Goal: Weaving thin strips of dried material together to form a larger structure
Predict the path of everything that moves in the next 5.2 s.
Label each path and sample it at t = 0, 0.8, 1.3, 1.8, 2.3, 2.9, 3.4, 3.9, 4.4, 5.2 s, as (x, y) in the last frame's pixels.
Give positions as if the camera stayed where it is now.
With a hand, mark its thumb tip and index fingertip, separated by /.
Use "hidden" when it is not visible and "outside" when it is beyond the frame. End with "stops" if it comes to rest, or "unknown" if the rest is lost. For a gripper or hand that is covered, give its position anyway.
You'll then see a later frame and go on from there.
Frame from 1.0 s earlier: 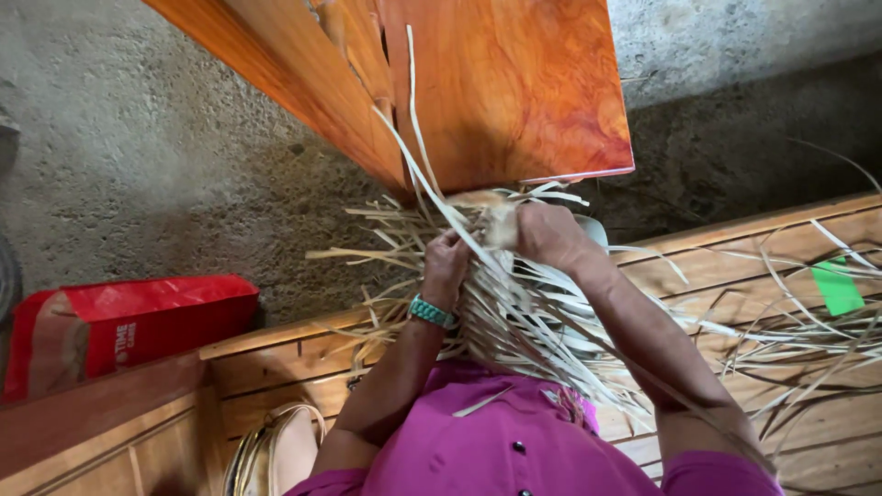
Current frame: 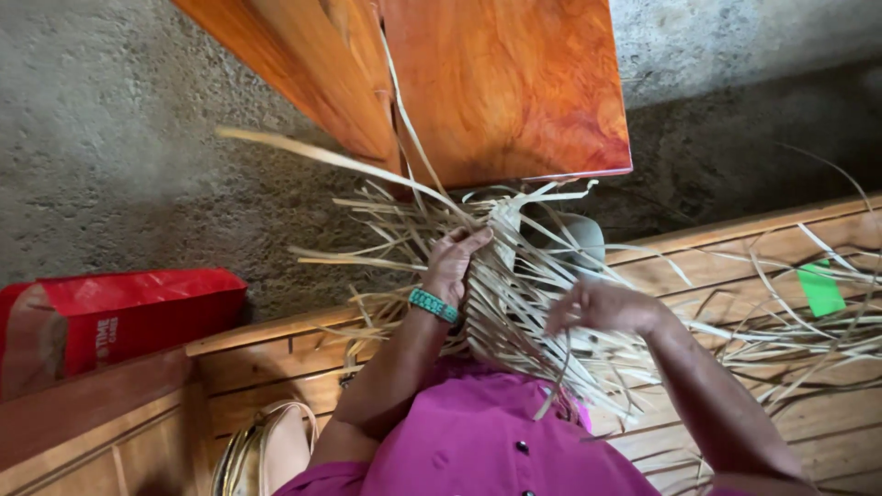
woven piece of pale dried strips: (502, 292) (513, 266) (503, 286) (503, 294) (504, 295) (506, 295) (509, 297) (509, 295) (505, 296) (502, 297)
left hand: (493, 231)/(484, 229) (490, 237)/(474, 220) (498, 303)/(493, 311) (475, 235)/(477, 247) (478, 241)/(479, 243) (475, 243)/(479, 241) (476, 238)/(486, 236) (485, 235)/(488, 242) (468, 228)/(472, 227) (469, 233)/(476, 230)
right hand: (547, 328)/(547, 333) (435, 304)/(409, 291) (515, 234)/(516, 229) (504, 252)/(490, 216) (514, 187)/(492, 190) (478, 242)/(486, 241) (482, 251)/(496, 252) (473, 224)/(486, 225) (482, 234)/(482, 236) (487, 210)/(477, 213)

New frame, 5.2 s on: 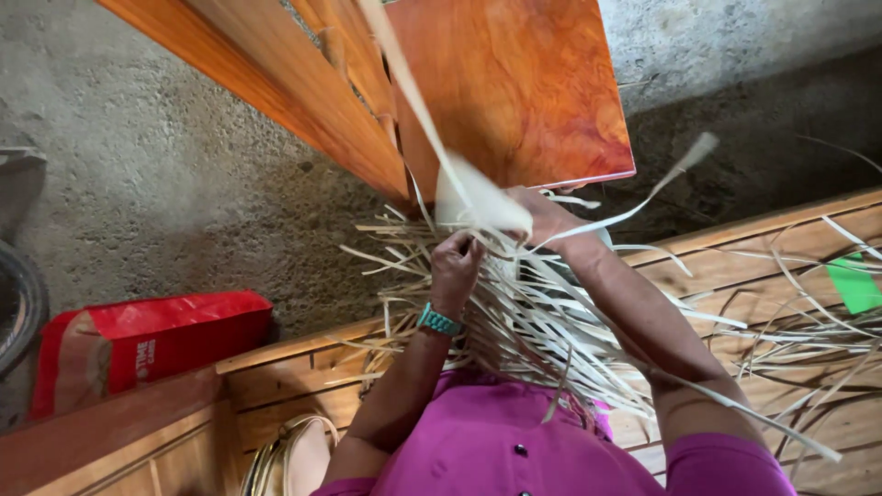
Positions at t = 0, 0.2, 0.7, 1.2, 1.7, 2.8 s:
left hand: (476, 241)/(483, 238) (474, 238)/(483, 235) (485, 241)/(483, 242) (487, 223)/(482, 222) (491, 228)/(491, 236) (470, 232)/(464, 234)
right hand: (493, 218)/(483, 221) (492, 225)/(493, 234) (496, 281)/(487, 260) (561, 299)/(536, 304) (491, 229)/(488, 222) (523, 254)/(499, 212)

